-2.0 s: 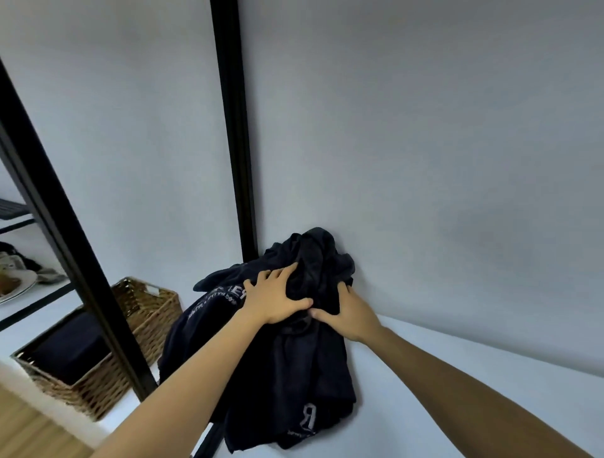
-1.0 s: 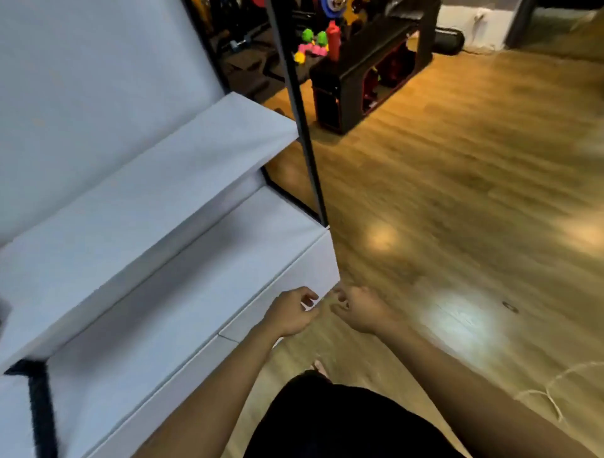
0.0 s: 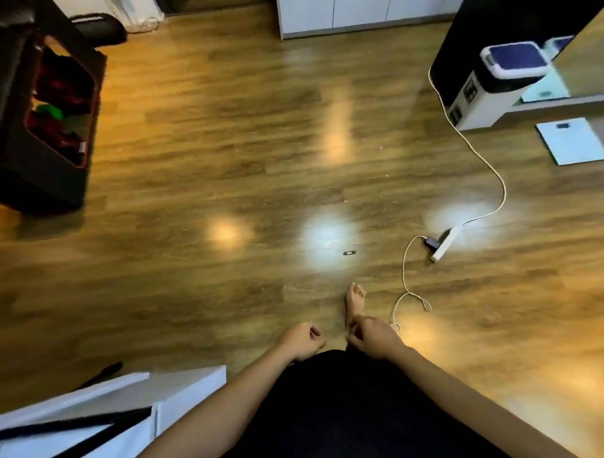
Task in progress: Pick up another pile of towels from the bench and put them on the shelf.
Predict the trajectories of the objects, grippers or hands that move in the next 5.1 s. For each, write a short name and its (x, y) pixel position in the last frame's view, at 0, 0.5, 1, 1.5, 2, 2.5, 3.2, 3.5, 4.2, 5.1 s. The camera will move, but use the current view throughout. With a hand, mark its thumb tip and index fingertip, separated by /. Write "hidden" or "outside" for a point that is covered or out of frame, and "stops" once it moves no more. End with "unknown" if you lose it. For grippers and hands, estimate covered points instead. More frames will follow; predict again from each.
left hand: (326, 335)/(321, 333) (343, 187)/(340, 190) (319, 80)/(318, 85) (322, 17)/(321, 22) outside outside outside outside outside outside
right hand: (348, 331)/(351, 322) (360, 190)/(360, 188) (339, 93)/(342, 96) (338, 19)/(339, 25) outside outside outside outside outside outside

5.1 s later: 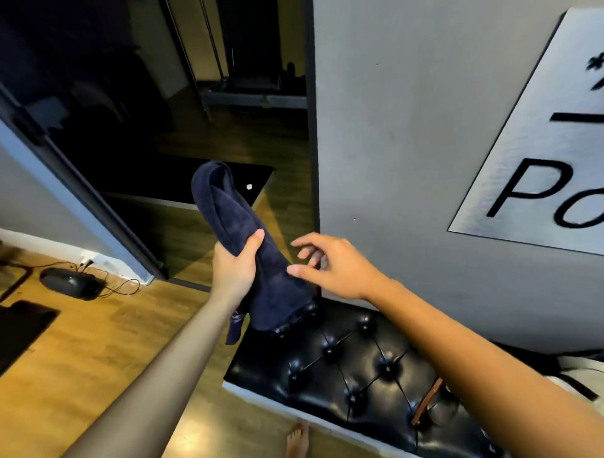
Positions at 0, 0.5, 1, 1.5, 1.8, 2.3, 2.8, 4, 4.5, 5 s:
navy towel with white logo: (253, 255) (102, 353) hidden hidden hidden hidden hidden hidden hidden hidden
left hand: (259, 229)/(254, 223) (42, 370)/(32, 374) unknown
right hand: (290, 269)/(293, 248) (86, 428)/(106, 397) unknown

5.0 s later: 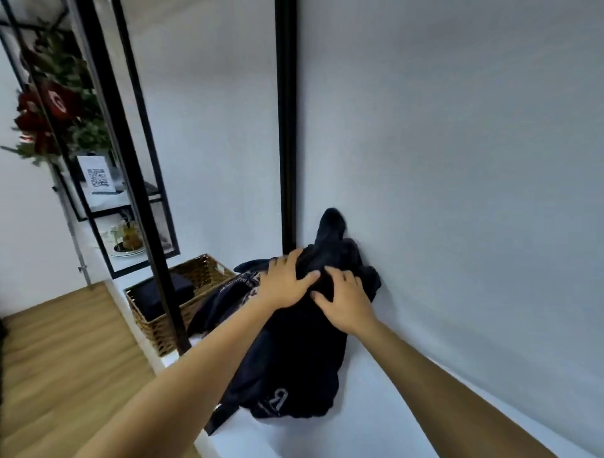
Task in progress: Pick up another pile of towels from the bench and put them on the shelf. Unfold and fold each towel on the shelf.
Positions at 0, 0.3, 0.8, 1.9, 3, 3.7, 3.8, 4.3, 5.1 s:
navy towel with white logo: (319, 274) (315, 277) (319, 284) outside outside outside outside outside outside
left hand: (318, 271)/(299, 248) (318, 288)/(301, 265) (290, 265)/(289, 269) outside outside/(526, 438) outside outside outside outside
right hand: (314, 291)/(330, 265) (317, 309)/(322, 282) (351, 274)/(353, 280) outside outside outside outside outside outside

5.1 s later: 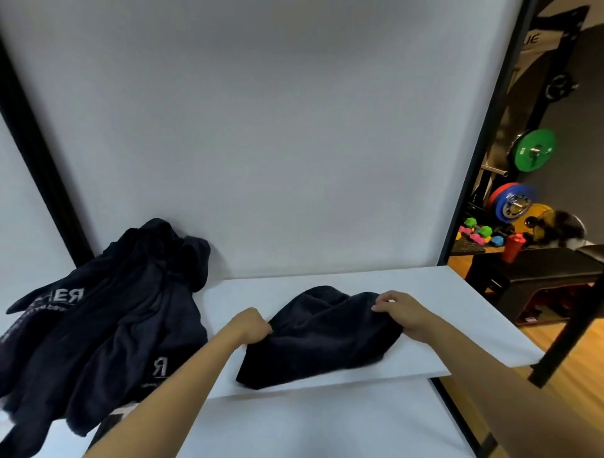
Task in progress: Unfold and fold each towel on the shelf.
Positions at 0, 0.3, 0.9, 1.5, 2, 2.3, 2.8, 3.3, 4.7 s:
navy towel with white logo: (321, 335) (324, 341) (347, 248) (366, 313) (350, 228) (343, 218) (358, 341) (367, 362) (324, 328)
left hand: (273, 326)/(259, 332) (282, 322)/(279, 328) (251, 176)/(255, 173) (290, 315)/(303, 290) (269, 165)/(278, 156) (259, 183)/(269, 178) (268, 380)/(271, 379) (267, 361)/(267, 361) (311, 337)/(303, 316)
right hand: (371, 309)/(374, 309) (368, 325)/(373, 325) (436, 169)/(434, 166) (411, 254)/(405, 241) (437, 165)/(433, 162) (440, 191)/(437, 189) (456, 361)/(450, 358) (457, 342)/(453, 336) (327, 335)/(340, 315)

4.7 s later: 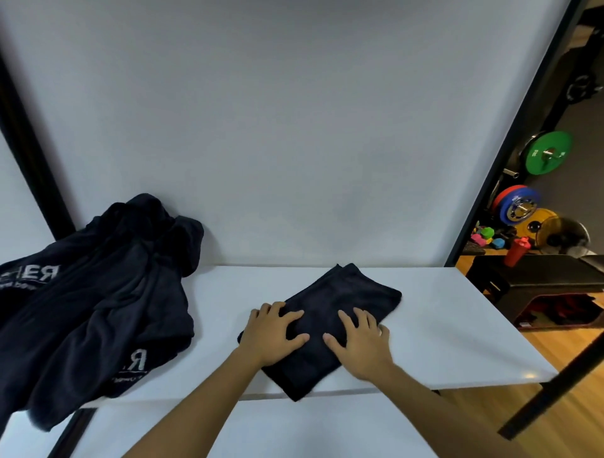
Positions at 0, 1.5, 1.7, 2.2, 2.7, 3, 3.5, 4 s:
navy towel with white logo: (323, 326) (356, 336) (346, 329) (338, 314) (331, 312) (326, 308) (321, 294) (322, 274)
left hand: (308, 336)/(301, 311) (315, 341)/(311, 328) (309, 327)/(296, 320) (338, 343)/(324, 333) (330, 320)/(317, 312) (320, 317)/(310, 318) (322, 313)/(312, 294) (307, 268)/(305, 262)
right hand: (326, 334)/(340, 312) (374, 327)/(372, 324) (365, 336)/(367, 324) (359, 336)/(360, 327) (350, 333)/(342, 314) (347, 315)/(346, 302) (337, 308)/(333, 291) (332, 299)/(326, 274)

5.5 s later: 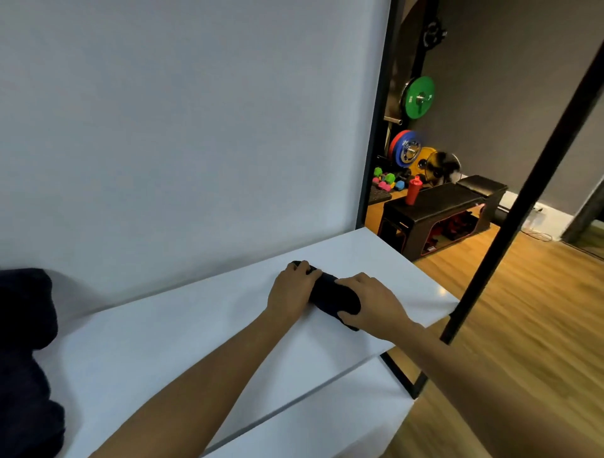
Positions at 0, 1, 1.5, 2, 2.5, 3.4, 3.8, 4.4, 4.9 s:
navy towel with white logo: (328, 294) (354, 246) (356, 234) (356, 234) (356, 234) (356, 234) (356, 234) (356, 234) hidden
navy towel with white logo: (28, 411) (28, 411) (28, 411) (28, 424) (140, 330) (214, 349) (232, 332) (228, 337) (245, 278)
left hand: (308, 295)/(317, 272) (350, 242)/(355, 223) (163, 320)/(144, 297) outside outside (235, 325)/(233, 321) (199, 306)/(202, 324) (190, 321)/(186, 339) (98, 230)/(124, 236)
right hand: (340, 310)/(338, 279) (372, 248)/(381, 229) (179, 322)/(184, 296) outside (195, 235)/(194, 243) (325, 263)/(328, 256) (275, 326)/(297, 324) (271, 315)/(280, 323) (318, 224)/(322, 219)

